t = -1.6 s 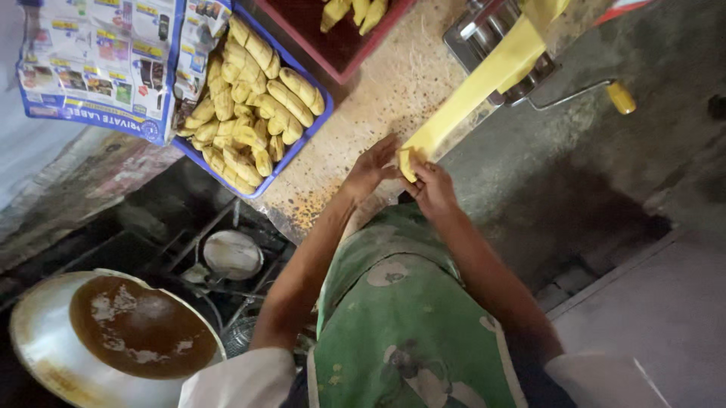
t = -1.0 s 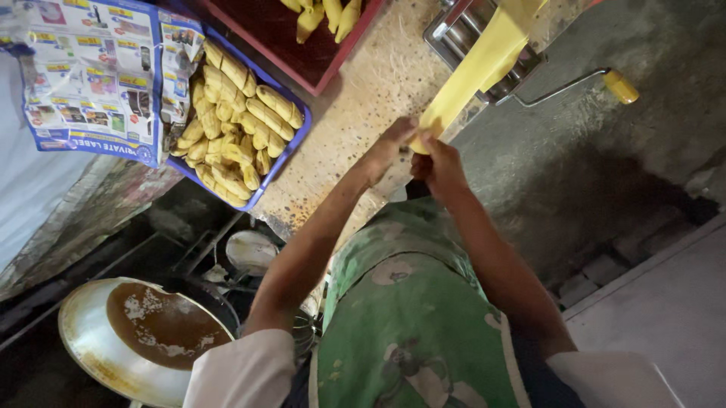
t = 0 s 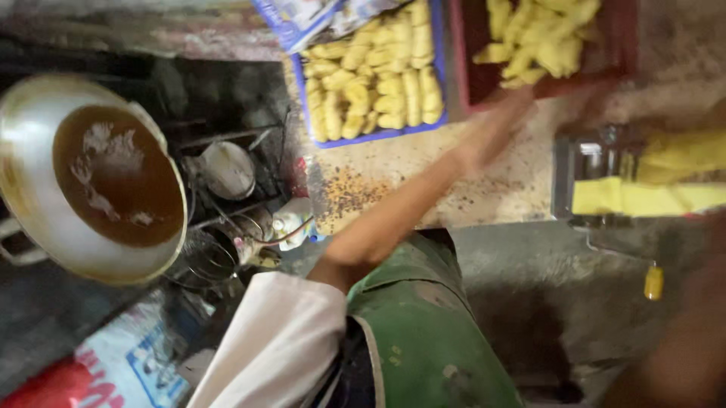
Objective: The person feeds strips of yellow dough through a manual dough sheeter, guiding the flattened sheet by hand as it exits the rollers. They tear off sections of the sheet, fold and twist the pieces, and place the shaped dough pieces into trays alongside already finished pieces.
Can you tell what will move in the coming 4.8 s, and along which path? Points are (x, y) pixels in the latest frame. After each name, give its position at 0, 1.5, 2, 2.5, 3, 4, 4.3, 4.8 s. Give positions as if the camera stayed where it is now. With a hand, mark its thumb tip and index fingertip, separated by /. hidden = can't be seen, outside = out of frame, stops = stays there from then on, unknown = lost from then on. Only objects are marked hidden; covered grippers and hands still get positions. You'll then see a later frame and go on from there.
long yellow dough strip: (635, 198) (498, 203) (442, 229) (444, 224) (419, 232) (413, 246) (485, 226) (484, 208)
banana piece for wrapping: hidden (373, 232) (362, 261) (364, 261) (336, 279) (321, 289) (382, 227) hidden
left hand: (525, 98)/(534, 93) (358, 219)/(372, 228) (350, 263)/(366, 236) (375, 255)/(364, 261) (339, 276)/(335, 278) (332, 273)/(335, 285) (402, 226)/(402, 231) (382, 245)/(388, 232)
right hand: outside/(708, 201) (374, 242)/(384, 233) (370, 259)/(364, 252) (372, 269)/(374, 262) (338, 288)/(342, 274) (352, 282)/(353, 280) (388, 269)/(377, 269) (360, 163)/(380, 148)

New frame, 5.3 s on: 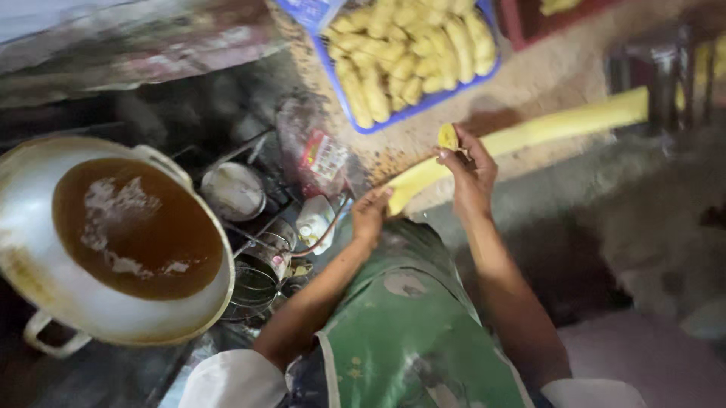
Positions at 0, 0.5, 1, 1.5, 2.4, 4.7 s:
long yellow dough strip: (522, 136) (504, 151) (480, 187) (477, 210) (543, 161) (513, 134)
printed advertising flyer: (314, 11) hidden hidden hidden hidden outside
banana piece for wrapping: (448, 138) (431, 197) (396, 247) (406, 271) (406, 221) hidden
left hand: (390, 191)/(394, 193) (367, 219)/(371, 219) (389, 253)/(385, 233) (414, 261)/(405, 266) (428, 213)/(432, 220) (458, 165)/(455, 159)
right hand: (437, 143)/(446, 121) (431, 210)/(431, 194) (405, 255)/(405, 244) (418, 266)/(412, 257) (450, 226)/(436, 228) outside

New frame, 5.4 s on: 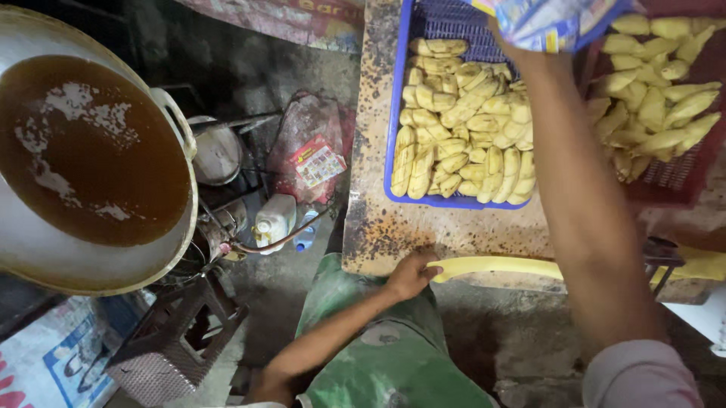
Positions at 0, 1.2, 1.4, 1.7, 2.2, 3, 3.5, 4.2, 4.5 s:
long yellow dough strip: (505, 265) (522, 267) (525, 270) (495, 270) (483, 277) (506, 276) (547, 291) (533, 278) (517, 267)
printed advertising flyer: (556, 20) hidden hidden (477, 42) stops
banana piece for wrapping: hidden (476, 271) (431, 282) (399, 273) (401, 282) (404, 276) hidden hidden hidden
banana piece for wrapping: hidden hidden hidden hidden hidden hidden hidden (430, 21) (459, 115)
left hand: (441, 269)/(438, 262) (417, 261)/(417, 271) (406, 265)/(413, 273) (385, 275)/(396, 257) (416, 284)/(395, 278) (427, 265)/(418, 269) (521, 265)/(541, 257) (496, 283)/(498, 271) (490, 264)/(494, 258)
right hand: (507, 15)/(506, 8) (470, 257)/(481, 239) (430, 286)/(446, 279) (403, 290)/(404, 278) (405, 293)/(411, 282) (458, 281)/(447, 274) (481, 291)/(466, 295) (429, 41)/(435, 14) (460, 112)/(463, 91)

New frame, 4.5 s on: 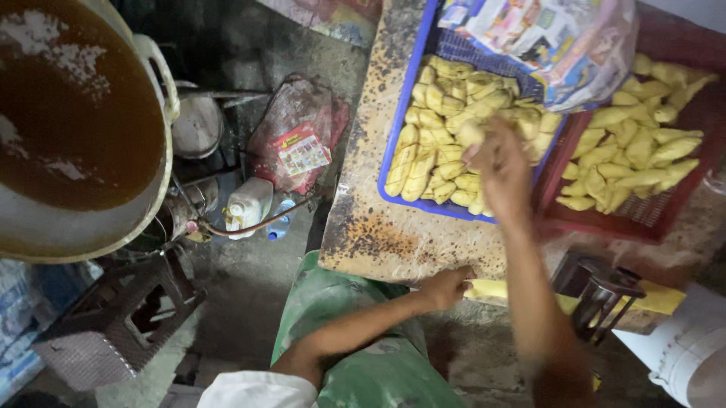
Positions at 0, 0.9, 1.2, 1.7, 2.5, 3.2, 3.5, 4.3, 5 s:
long yellow dough strip: (495, 290) (534, 303) (525, 306) (522, 311) (540, 314) (558, 303) stops
banana piece for wrapping: (471, 136) (509, 316) (452, 286) (457, 297) (484, 300) hidden hidden hidden hidden
banana piece for wrapping: hidden hidden hidden hidden hidden hidden hidden (474, 74) (490, 170)
left hand: (471, 285)/(475, 279) (464, 282)/(468, 281) (445, 284)/(448, 271) (469, 298)/(457, 290) (511, 309)/(501, 297) (538, 281)/(537, 253) (406, 292)/(406, 264) (371, 265)/(370, 244) (415, 270)/(419, 248)
right hand: (472, 134)/(478, 113) (497, 309)/(514, 301) (459, 302)/(469, 296) (466, 303)/(458, 293) (513, 295)/(495, 283) (491, 301)/(482, 298) (500, 191)/(499, 179) (466, 89)/(472, 70) (504, 163)/(495, 148)

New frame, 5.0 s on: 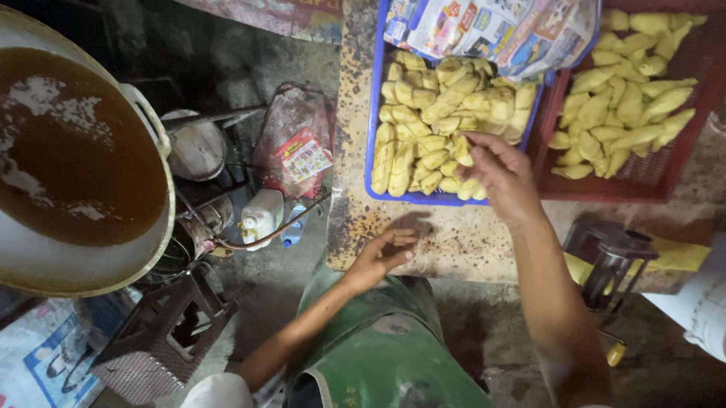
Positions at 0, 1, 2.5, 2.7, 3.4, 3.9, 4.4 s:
long yellow dough strip: (577, 269) (575, 284) (578, 284) (572, 289) (570, 284) (581, 341) (530, 342)
metal crank with yellow grip: (616, 349) (616, 349) (616, 349) (616, 349) (598, 353) (557, 313) (557, 313)
banana piece for wrapping: (462, 150) (523, 318) (545, 270) (549, 265) (547, 259) (545, 309) (512, 299)
left hand: (410, 256)/(412, 234) (550, 282)/(551, 266) (556, 263)/(556, 259) (557, 268)/(559, 260) (553, 257)/(553, 253) (555, 311)/(551, 301) (528, 312)/(509, 294)
right hand: (473, 141)/(463, 127) (527, 326)/(524, 309) (556, 285)/(550, 278) (546, 293)/(536, 283) (589, 360)/(606, 347) (542, 331)/(583, 319) (524, 323)/(522, 315)

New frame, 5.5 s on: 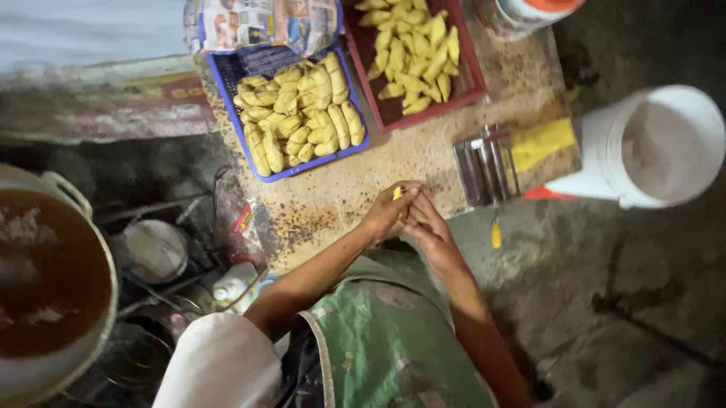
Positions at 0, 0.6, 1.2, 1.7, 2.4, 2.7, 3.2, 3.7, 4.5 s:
printed advertising flyer: (263, 23) (263, 23) (259, 5) (301, 84) (294, 95) (299, 103) (276, 86) (289, 109) (292, 101)
metal crank with yellow grip: (496, 230) (496, 230) (496, 230) (496, 230) (496, 230) (496, 230) (496, 230) (492, 238) (477, 220)
left hand: (415, 188)/(416, 190) (427, 49)/(406, 49) outside (193, 97)/(202, 81) (302, 152)/(260, 112) (309, 162)/(315, 138) (316, 120)/(298, 88) (314, 115)/(290, 75) (325, 181)/(311, 154)
right hand: (430, 226)/(434, 193) (497, 193)/(494, 176) outside (359, 52)/(344, 53) (343, 77)/(328, 62) (303, 47)/(295, 22) (342, 106)/(349, 68) (497, 238)/(509, 236) (486, 217)/(483, 210)

